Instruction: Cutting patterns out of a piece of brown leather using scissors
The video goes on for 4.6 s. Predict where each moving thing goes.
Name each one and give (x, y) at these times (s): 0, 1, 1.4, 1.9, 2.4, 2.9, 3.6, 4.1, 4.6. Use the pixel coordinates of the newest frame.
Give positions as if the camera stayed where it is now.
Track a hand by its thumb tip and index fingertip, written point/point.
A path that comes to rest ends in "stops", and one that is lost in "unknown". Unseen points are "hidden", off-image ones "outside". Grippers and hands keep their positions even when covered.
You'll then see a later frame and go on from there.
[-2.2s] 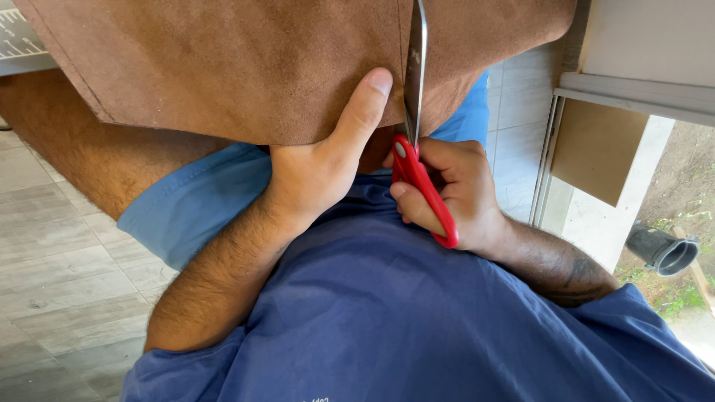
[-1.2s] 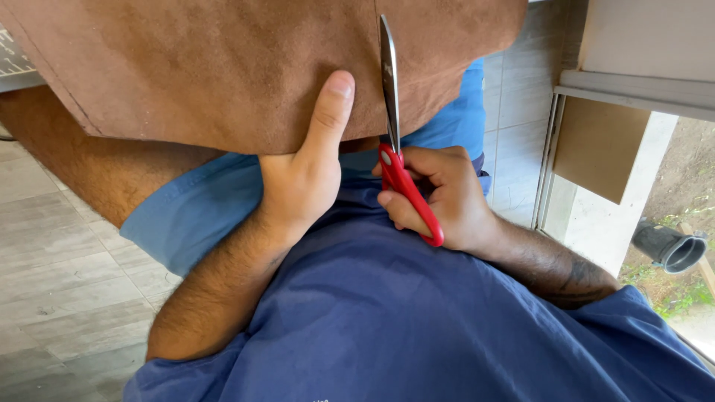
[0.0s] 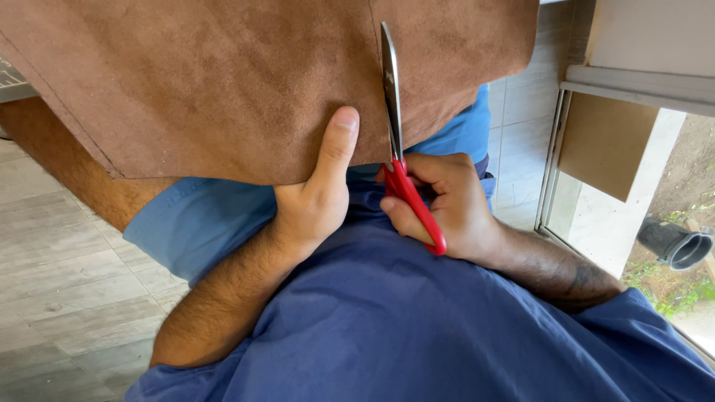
large brown leather piece with traced pattern: (263, 80) (270, 94) (267, 94) (274, 101) (276, 100) (260, 96) (266, 104) (267, 104) (266, 110)
left hand: (346, 119)/(309, 77) (346, 147)/(327, 106) (343, 152)/(328, 109) (342, 165)/(332, 123) (339, 169)/(333, 128) (316, 176)/(314, 135) (313, 186)/(311, 146) (314, 188)/(317, 152) (312, 199)/(318, 166)
right hand: (385, 202)/(381, 186) (387, 197)/(399, 197) (385, 205)/(398, 199) (391, 202)/(408, 199) (392, 195)/(402, 195) (386, 203)/(399, 200) (384, 197)/(395, 187) (395, 195)/(400, 197) (382, 203)/(413, 199)

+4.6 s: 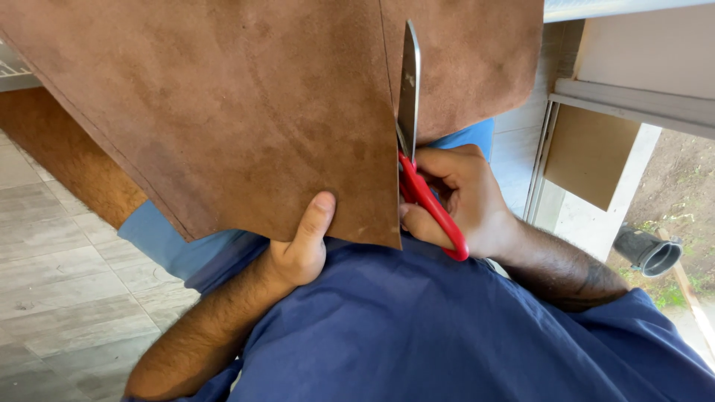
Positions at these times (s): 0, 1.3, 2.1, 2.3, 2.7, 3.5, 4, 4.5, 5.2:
red-handled scissors: (407, 165) (405, 163) (406, 149) (403, 140) (403, 140) (404, 141) (402, 148) (398, 153) (400, 146)
large brown leather piece with traced pattern: (281, 109) (272, 101) (291, 58) (292, 60) (294, 61) (299, 58) (295, 59) (289, 47) (276, 25)
left hand: (322, 201)/(331, 168) (353, 228)/(347, 178) (356, 56)/outside (350, 59)/outside (357, 66)/outside (363, 71)/outside (365, 79)/outside (352, 49)/outside unknown
right hand: (395, 207)/(425, 204) (398, 195)/(407, 197) (389, 183)/(409, 185) (389, 176)/(405, 174) (388, 180)/(408, 177) (390, 174)/(411, 177) (388, 181)/(400, 181) (383, 183)/(397, 182) (391, 176)/(405, 178)

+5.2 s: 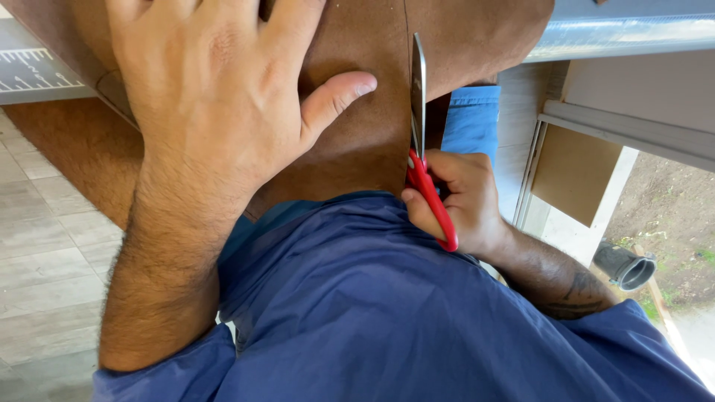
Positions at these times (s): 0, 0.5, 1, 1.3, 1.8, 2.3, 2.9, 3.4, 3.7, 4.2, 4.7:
red-handled scissors: (417, 162) (408, 149) (408, 150) (406, 151) (406, 139) (405, 139) (405, 127) (405, 118) (402, 123) (404, 104) (406, 99)
large brown leather piece with traced pattern: (330, 52) (330, 37) (326, 40) (326, 42) (331, 45) (326, 50) (340, 55) (339, 50) (330, 44) stops
right hand: (407, 191)/(420, 193) (401, 184)/(412, 191) (394, 183)/(408, 179) (395, 181)/(411, 187) (392, 178)/(408, 176) (393, 173)/(409, 172) (392, 175)/(406, 175) (389, 160)/(412, 165) (394, 165)/(403, 165) (392, 156)/(411, 157) (393, 145)/(411, 149)

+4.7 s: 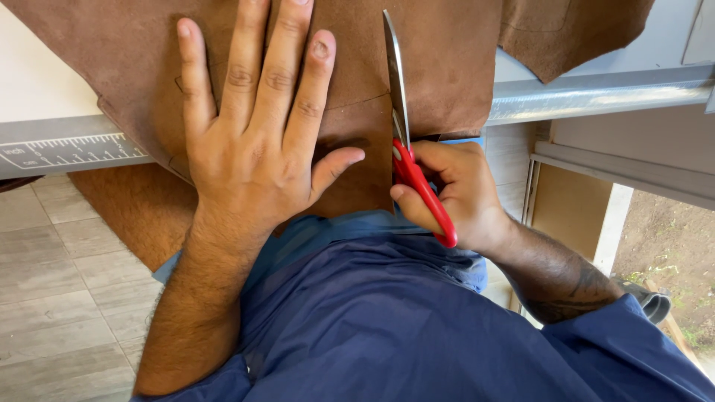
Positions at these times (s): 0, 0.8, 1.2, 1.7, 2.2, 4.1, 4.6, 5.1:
red-handled scissors: (403, 152) (415, 149) (415, 156) (415, 151) (412, 155) (443, 178) (426, 192) (418, 194)
large brown leather piece with traced pattern: (341, 117) (327, 130) (321, 129) (313, 151) (321, 173) hidden hidden outside
left hand: (375, 158)/(330, 37) (339, 75)/outside (340, 84)/outside (357, 105)/outside (389, 161)/(428, 63) unknown
right hand: (393, 189)/(409, 192) (407, 192)/(419, 182) (412, 196)/(408, 174) (413, 183)/(410, 165) (411, 224)/(421, 192) (415, 228)/(415, 197) (399, 241)/(401, 207) (393, 241)/(395, 209)

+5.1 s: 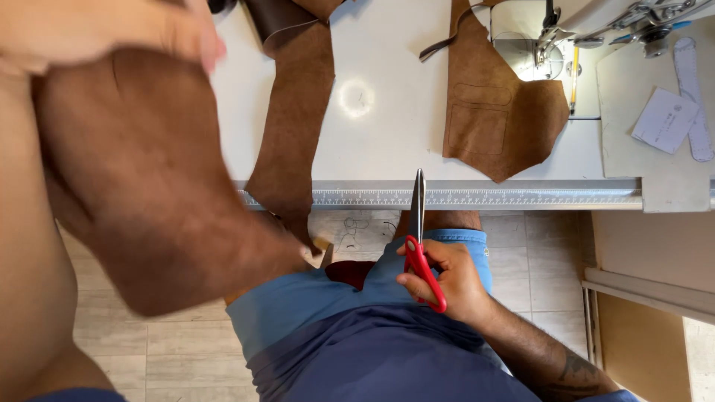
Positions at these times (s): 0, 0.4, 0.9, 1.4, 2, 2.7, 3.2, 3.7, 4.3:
red-handled scissors: (414, 247) (411, 250) (423, 254) (410, 261) (395, 278) (390, 281) (373, 287) (359, 279) (360, 281)
large brown leather piece with traced pattern: (156, 184) (229, 195) (317, 145) (309, 139) (275, 136) (259, 155) (264, 174) (273, 201) (283, 224)
long tapered brown leather strip: (295, 123) (295, 123) (381, 85) (419, 170) stops
left hand: (231, 81)/(221, 84) (304, 165)/(312, 93) (376, 81)/(374, 16) (365, 161)/(346, 97) (290, 209)/(324, 161) (287, 204)/(324, 220) (301, 219)/(313, 219) (317, 239)/(305, 237) (338, 255)/(331, 252)
right hand: (395, 279)/(399, 258) (394, 281)/(398, 260) (401, 284)/(408, 265) (394, 291)/(397, 263) (379, 313)/(385, 284) (370, 312)/(374, 288) (366, 314)/(362, 299) (356, 309)/(361, 305) (356, 307)/(360, 298)

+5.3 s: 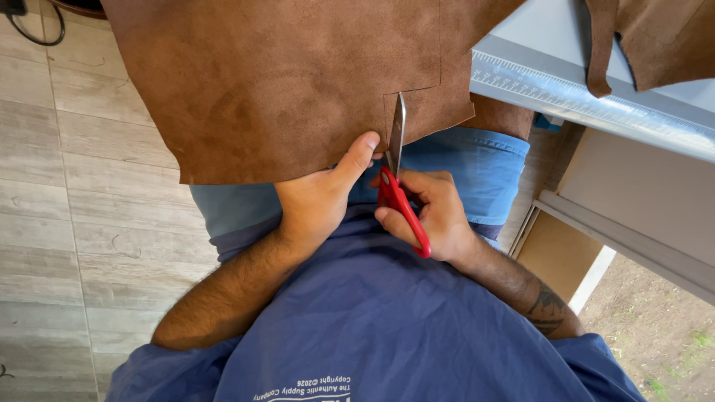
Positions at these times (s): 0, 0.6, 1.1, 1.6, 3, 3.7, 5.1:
red-handled scissors: (390, 179) (391, 182) (389, 182) (392, 175) (395, 173) (397, 164) (428, 188)
large brown leather piece with traced pattern: (299, 76) (301, 78) (300, 82) (304, 90) (308, 91) (309, 93) (263, 64)
left hand: (373, 140)/(367, 128) (376, 141)/(369, 129) (371, 139)/(362, 129) (368, 151)/(358, 136) (364, 154)/(350, 138) (366, 157)/(350, 135) (366, 122)/(311, 85)
right hand: (372, 208)/(384, 204) (374, 209)/(380, 207) (369, 211)/(381, 204) (373, 201)/(381, 197) (378, 194)/(386, 196) (380, 189)/(390, 187) (410, 223)/(417, 217)

